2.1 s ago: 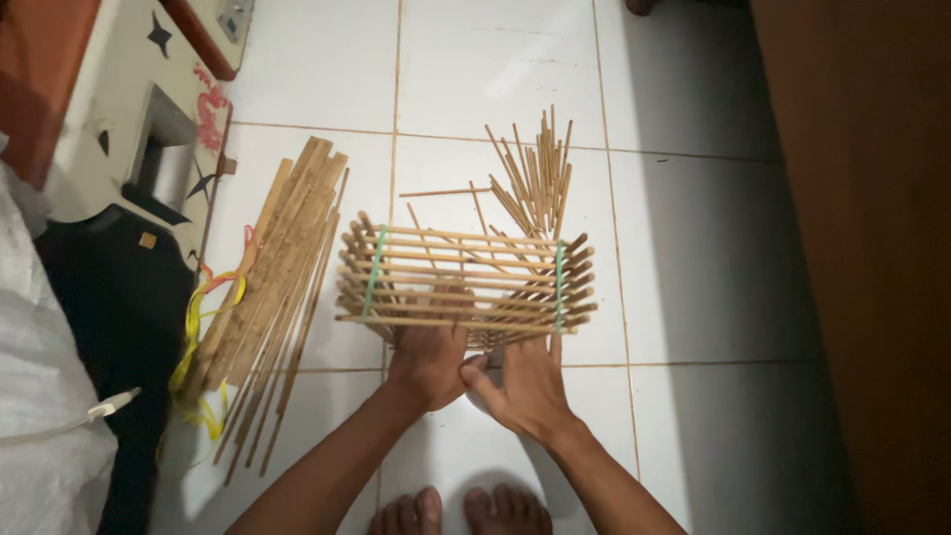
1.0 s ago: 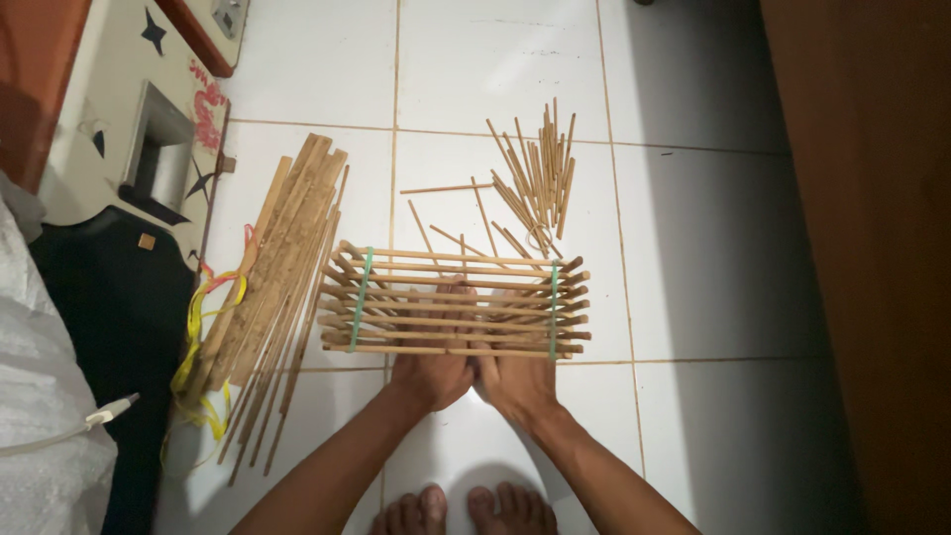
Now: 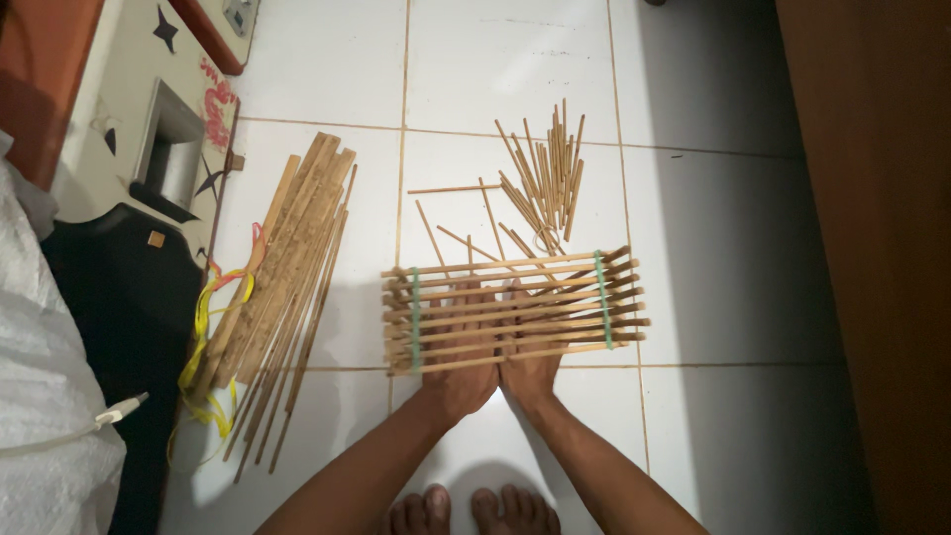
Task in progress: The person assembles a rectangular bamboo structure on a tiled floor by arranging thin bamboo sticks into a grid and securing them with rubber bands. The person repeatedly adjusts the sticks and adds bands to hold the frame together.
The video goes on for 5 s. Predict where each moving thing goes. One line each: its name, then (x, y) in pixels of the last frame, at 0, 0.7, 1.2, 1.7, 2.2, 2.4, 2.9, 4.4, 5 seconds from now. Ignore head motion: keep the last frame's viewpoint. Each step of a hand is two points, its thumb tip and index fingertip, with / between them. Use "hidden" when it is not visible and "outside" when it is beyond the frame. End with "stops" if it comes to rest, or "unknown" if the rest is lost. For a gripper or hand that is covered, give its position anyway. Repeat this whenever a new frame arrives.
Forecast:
rectangular bamboo stick frame: (513, 312) (496, 317) (518, 297) (505, 279) (313, 214) (324, 218) (303, 224) (414, 312) (518, 227)
left hand: (499, 342)/(490, 295) (498, 337)/(488, 296) (506, 428)/(513, 389) (460, 304)/(449, 336) (366, 258)/(366, 234) (371, 263)/(368, 237) (361, 265)/(363, 248) (410, 333)/(401, 307) (447, 269)/(441, 251)
right hand: (504, 320)/(518, 289) (501, 321)/(510, 291) (524, 319)/(539, 285) (544, 338)/(563, 292) (480, 365)/(478, 331) (470, 359)/(469, 318) (511, 339)/(511, 316) (540, 289)/(546, 284) (582, 269)/(584, 266)

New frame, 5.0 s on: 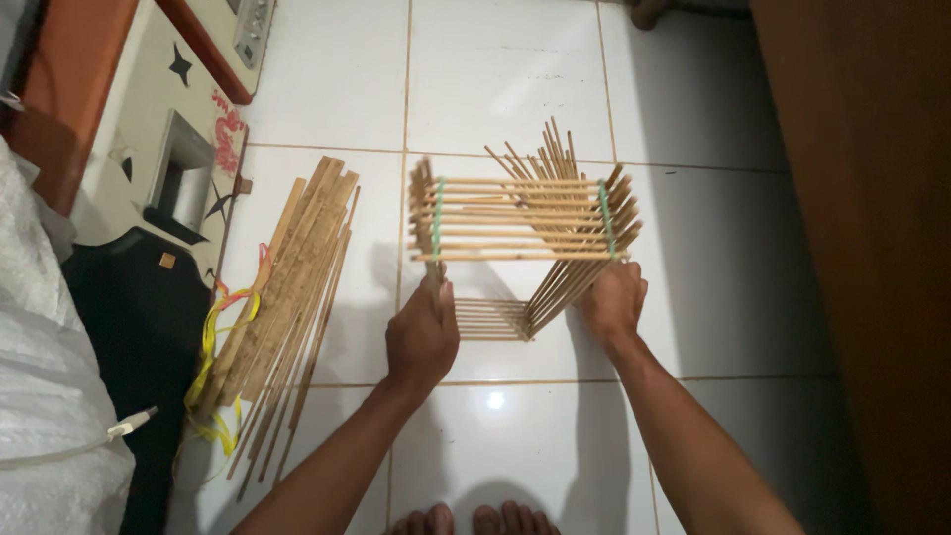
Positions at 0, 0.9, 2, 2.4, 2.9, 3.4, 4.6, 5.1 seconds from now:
rectangular bamboo stick frame: (517, 245) (514, 271) (550, 273) (576, 291) (554, 291) (540, 288) (561, 272) (574, 272)
left hand: (448, 288)/(442, 270) (460, 324)/(435, 331) (458, 308)/(442, 270) (467, 320)/(445, 270) (465, 323)/(444, 274) (473, 317)/(434, 270) (472, 342)/(459, 292) (475, 340)/(461, 293)
right hand: (582, 285)/(585, 282) (507, 331)/(528, 296) (528, 296)/(551, 278) (534, 303)/(545, 280) (530, 300)/(540, 275) (528, 299)/(536, 271) (497, 333)/(486, 296) (484, 324)/(478, 305)

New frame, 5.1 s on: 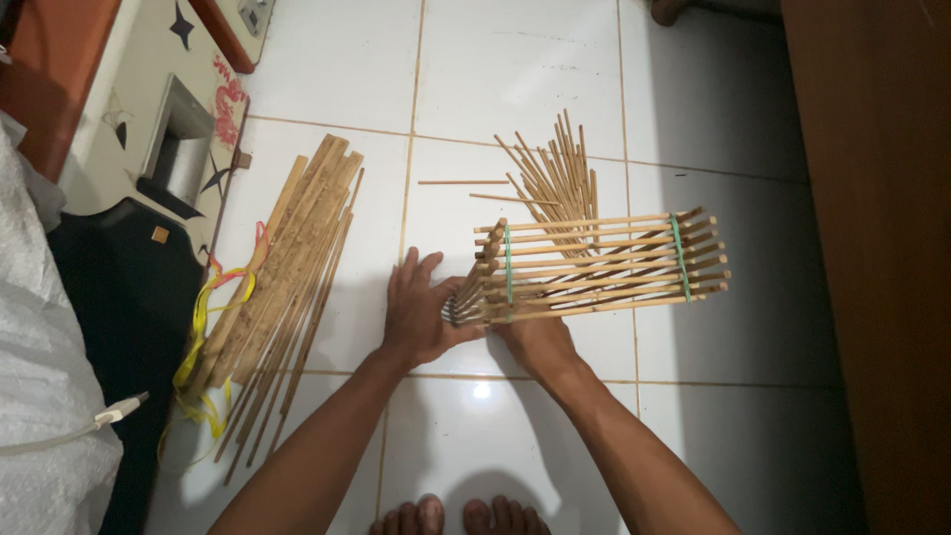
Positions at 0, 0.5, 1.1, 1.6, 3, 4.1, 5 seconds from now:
rectangular bamboo stick frame: (587, 272) (587, 279) (583, 262) (583, 260) (573, 256) (558, 258) (568, 249)
left hand: (481, 335)/(469, 287) (480, 335)/(467, 287) (480, 333)/(468, 284) (481, 332)/(466, 286) (489, 307)/(459, 255) (482, 314)/(458, 271) (480, 302)/(457, 265)
right hand: (493, 320)/(488, 300) (495, 314)/(491, 297) (492, 320)/(492, 295) (496, 315)/(498, 297) (549, 290)/(552, 276) (517, 329)/(557, 284) (494, 338)/(544, 281)

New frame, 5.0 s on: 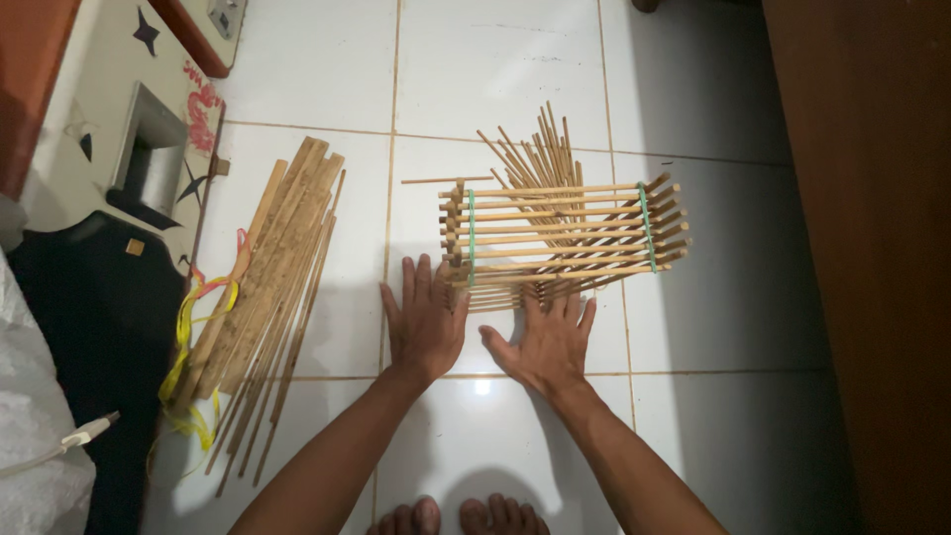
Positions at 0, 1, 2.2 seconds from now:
rectangular bamboo stick frame: (553, 241) (567, 239) (488, 224)
left hand: (466, 297)/(442, 261) (470, 300)/(435, 256) (451, 266)/(435, 263)
right hand: (482, 334)/(530, 274) (483, 320)/(525, 275) (514, 327)/(552, 289)

